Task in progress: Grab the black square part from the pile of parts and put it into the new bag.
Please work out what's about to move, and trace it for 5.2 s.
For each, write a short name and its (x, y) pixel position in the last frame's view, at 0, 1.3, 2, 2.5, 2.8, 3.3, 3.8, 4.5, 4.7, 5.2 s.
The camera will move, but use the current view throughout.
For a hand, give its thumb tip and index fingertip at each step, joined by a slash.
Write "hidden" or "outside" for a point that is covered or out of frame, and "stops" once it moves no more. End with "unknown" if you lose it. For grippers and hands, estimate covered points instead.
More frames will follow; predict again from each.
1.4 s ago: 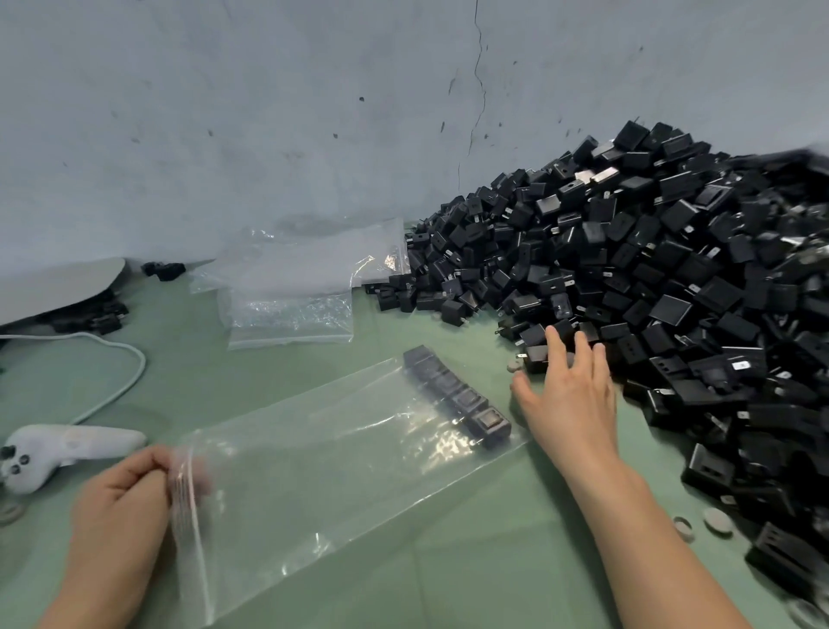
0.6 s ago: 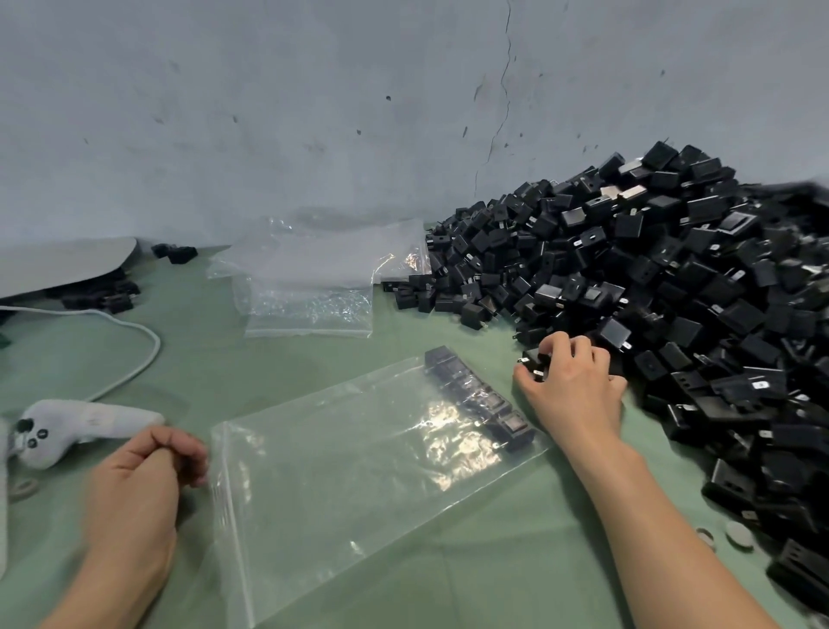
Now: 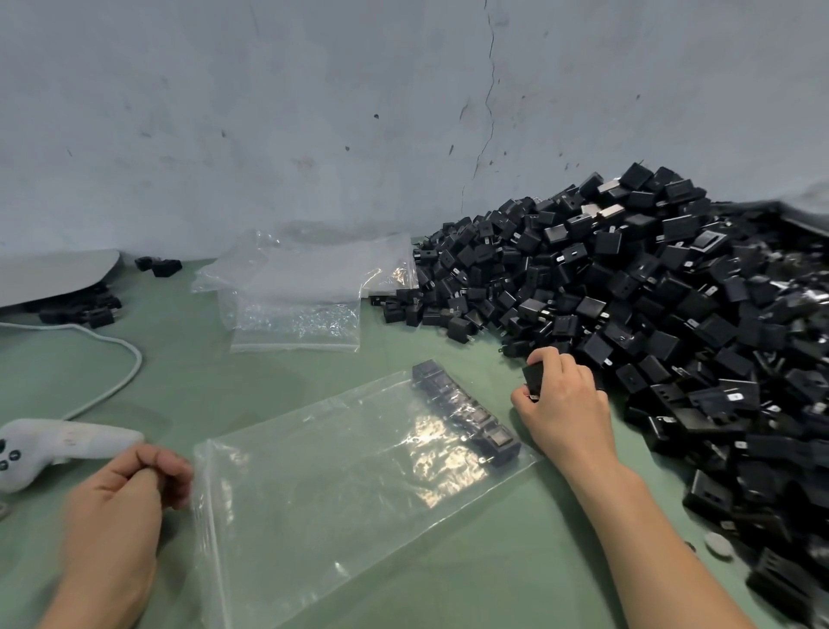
handful of black chargers: (538, 377) (600, 376) (548, 368) (548, 366) (568, 354) (533, 351) (528, 358) (510, 350) (510, 340) (322, 466)
left hand: (164, 483)/(183, 468) (155, 475)/(183, 450) (159, 484)/(192, 468) (166, 486)/(192, 468) (163, 488)/(187, 469) (166, 485)/(195, 466) (166, 483)/(192, 475) (168, 482)/(202, 464) (169, 473)/(204, 455) (308, 495)/(300, 423)
right hand: (523, 384)/(532, 362) (618, 337)/(589, 337) (537, 375)/(545, 358) (536, 375)/(543, 358) (551, 358)/(565, 345) (522, 363)/(538, 341) (515, 372)/(521, 347) (501, 363)/(510, 341) (481, 343)/(499, 319) (273, 469)/(283, 433)

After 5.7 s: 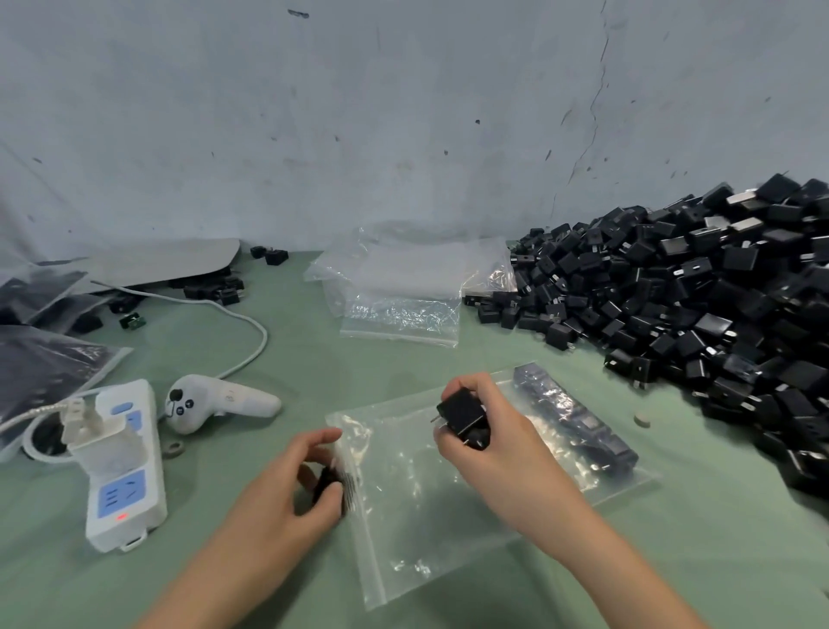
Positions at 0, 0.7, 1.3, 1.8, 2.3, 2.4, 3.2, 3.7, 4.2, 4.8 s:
clear zip bag: (466, 473) (472, 463) (483, 447) (464, 462) (467, 467) (465, 467) (465, 463) (470, 464) (476, 462) (475, 482)
handful of black chargers: (464, 418) (412, 478) (385, 477) (577, 363) (589, 376) (588, 377) (592, 376) (596, 373) (617, 354) (565, 395)
black charger plug: (329, 490) hidden hidden (416, 451) (452, 415) (459, 417) (497, 392) (506, 383) stops
left hand: (339, 492)/(345, 443) (373, 515)/(392, 513) (374, 505)/(394, 469) (402, 484)/(413, 458) (459, 452)/(469, 440) (466, 439)/(476, 441) (498, 414)/(490, 419) (497, 420)/(498, 386) (502, 407)/(500, 378) (288, 423)/(322, 423)
right hand: (439, 431)/(443, 404) (391, 498)/(382, 460) (367, 506)/(346, 453) (552, 373)/(563, 347) (577, 386)/(587, 363) (577, 387)/(588, 365) (581, 386)/(590, 367) (583, 383)/(593, 364) (589, 354)/(602, 339) (558, 355)/(530, 350)

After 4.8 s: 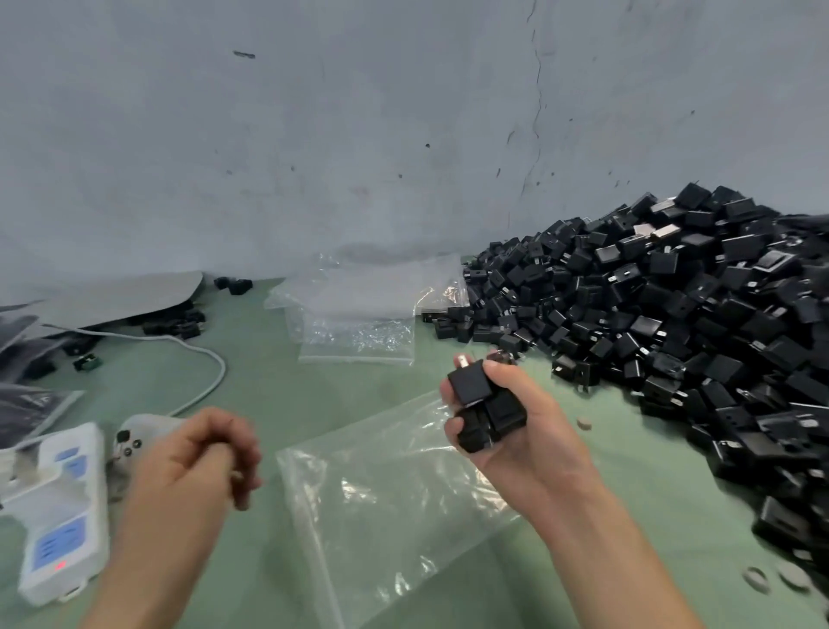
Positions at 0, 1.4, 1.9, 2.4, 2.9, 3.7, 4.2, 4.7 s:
clear zip bag: (402, 499) (411, 489) (411, 485) (409, 486) (416, 484) stops
handful of black chargers: (484, 407) (356, 483) (344, 482) (466, 380) (533, 389) (523, 389) (523, 389) (532, 380)
black charger plug: hidden (315, 498) (341, 491) (367, 484) (412, 462) (458, 424) (472, 406) (477, 403)
left hand: (223, 456)/(250, 454) (304, 551)/(323, 528) (336, 559)/(357, 541) (377, 505)/(382, 479) (407, 492)/(420, 462) (454, 458)/(462, 446) (470, 440)/(481, 419) (452, 450)/(467, 425)
right hand: (473, 369)/(454, 366) (329, 510)/(325, 470) (314, 510)/(312, 486) (440, 392)/(443, 374) (519, 398)/(525, 381) (513, 396)/(519, 381) (510, 394)/(519, 381) (519, 388)/(525, 371)

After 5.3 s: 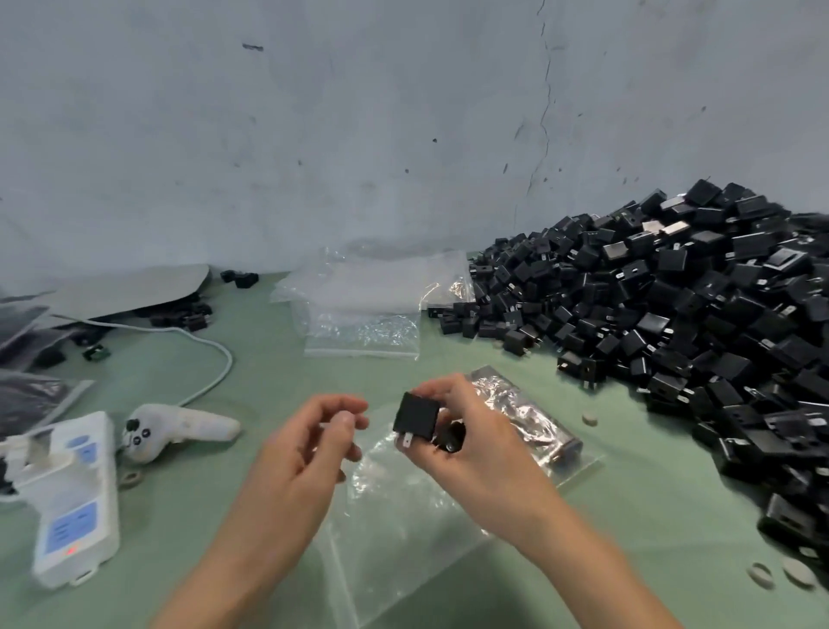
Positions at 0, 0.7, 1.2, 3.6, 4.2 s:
clear zip bag: (434, 499) (434, 499) (426, 475) (426, 483) (421, 500)
handful of black chargers: (427, 423) (503, 430) (392, 484) (447, 415) (414, 472)
black charger plug: (416, 416) (297, 502) (343, 521) (489, 420) (489, 420)
black charger plug: hidden hidden hidden (446, 405) (366, 414)
left hand: (349, 424)/(374, 413) (294, 532)/(304, 499) (341, 541)/(348, 500) (303, 480)/(327, 478) (352, 442)/(346, 399)
right hand: (399, 439)/(412, 399) (502, 374)/(500, 398) (333, 489)/(376, 482) (416, 422)/(418, 404) (372, 407)/(359, 387)

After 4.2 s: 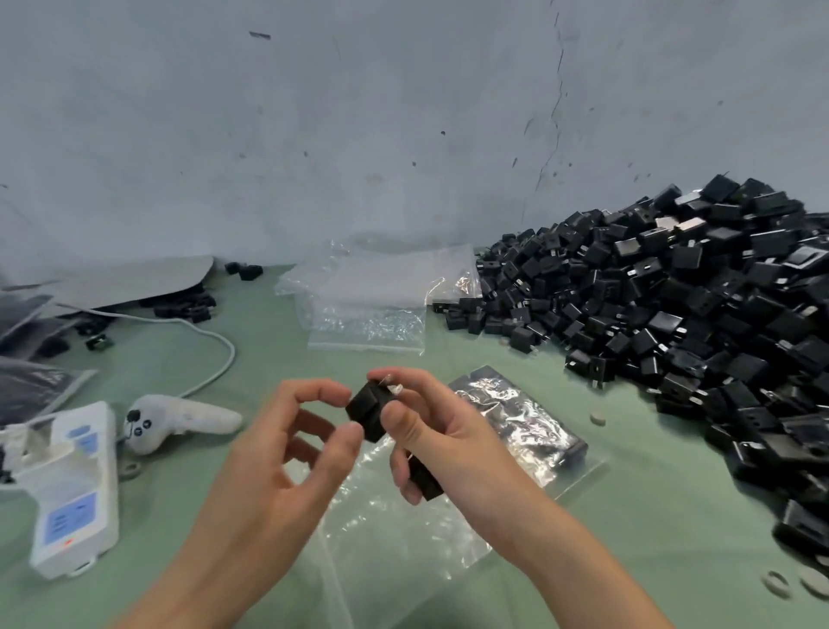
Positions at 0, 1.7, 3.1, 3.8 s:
black charger plug: (372, 409) hidden (516, 442) (516, 442)
black charger plug: (425, 476) hidden hidden (284, 488)

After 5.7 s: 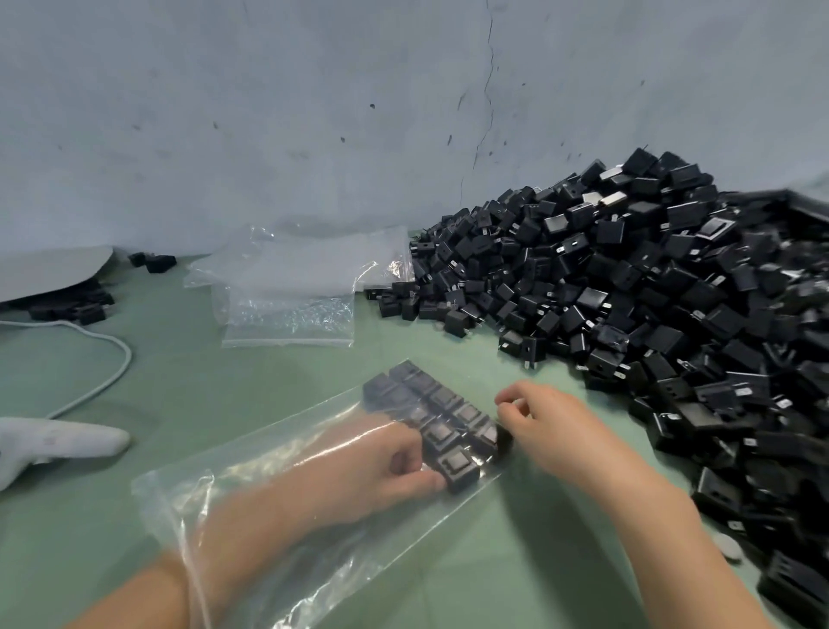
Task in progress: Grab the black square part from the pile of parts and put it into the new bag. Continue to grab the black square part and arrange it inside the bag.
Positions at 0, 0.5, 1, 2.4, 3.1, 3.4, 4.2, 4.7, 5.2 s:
clear zip bag: (324, 493) (327, 492) (328, 517) stops
handful of black chargers: hidden hidden hidden (498, 358) (304, 477) (290, 515) (592, 386) (600, 397) (565, 409)
black charger plug: hidden hidden hidden hidden (251, 402) (215, 461) (136, 529) (163, 564) (200, 540)
left hand: (445, 474)/(401, 467) (405, 479)/(372, 499) (113, 476)/(116, 511) (115, 467)/(95, 529) (253, 414)/(254, 363) (222, 452)/(194, 428) (132, 524)/(134, 515) (153, 540)/(146, 544) (151, 614)/(197, 581)
right hand: (501, 402)/(490, 404) (516, 383)/(506, 375) (555, 374)/(580, 335) (487, 365)/(491, 340) (266, 410)/(236, 428) (233, 450)/(207, 442) (578, 387)/(578, 387) (591, 408)/(598, 383) (548, 414)/(542, 398)

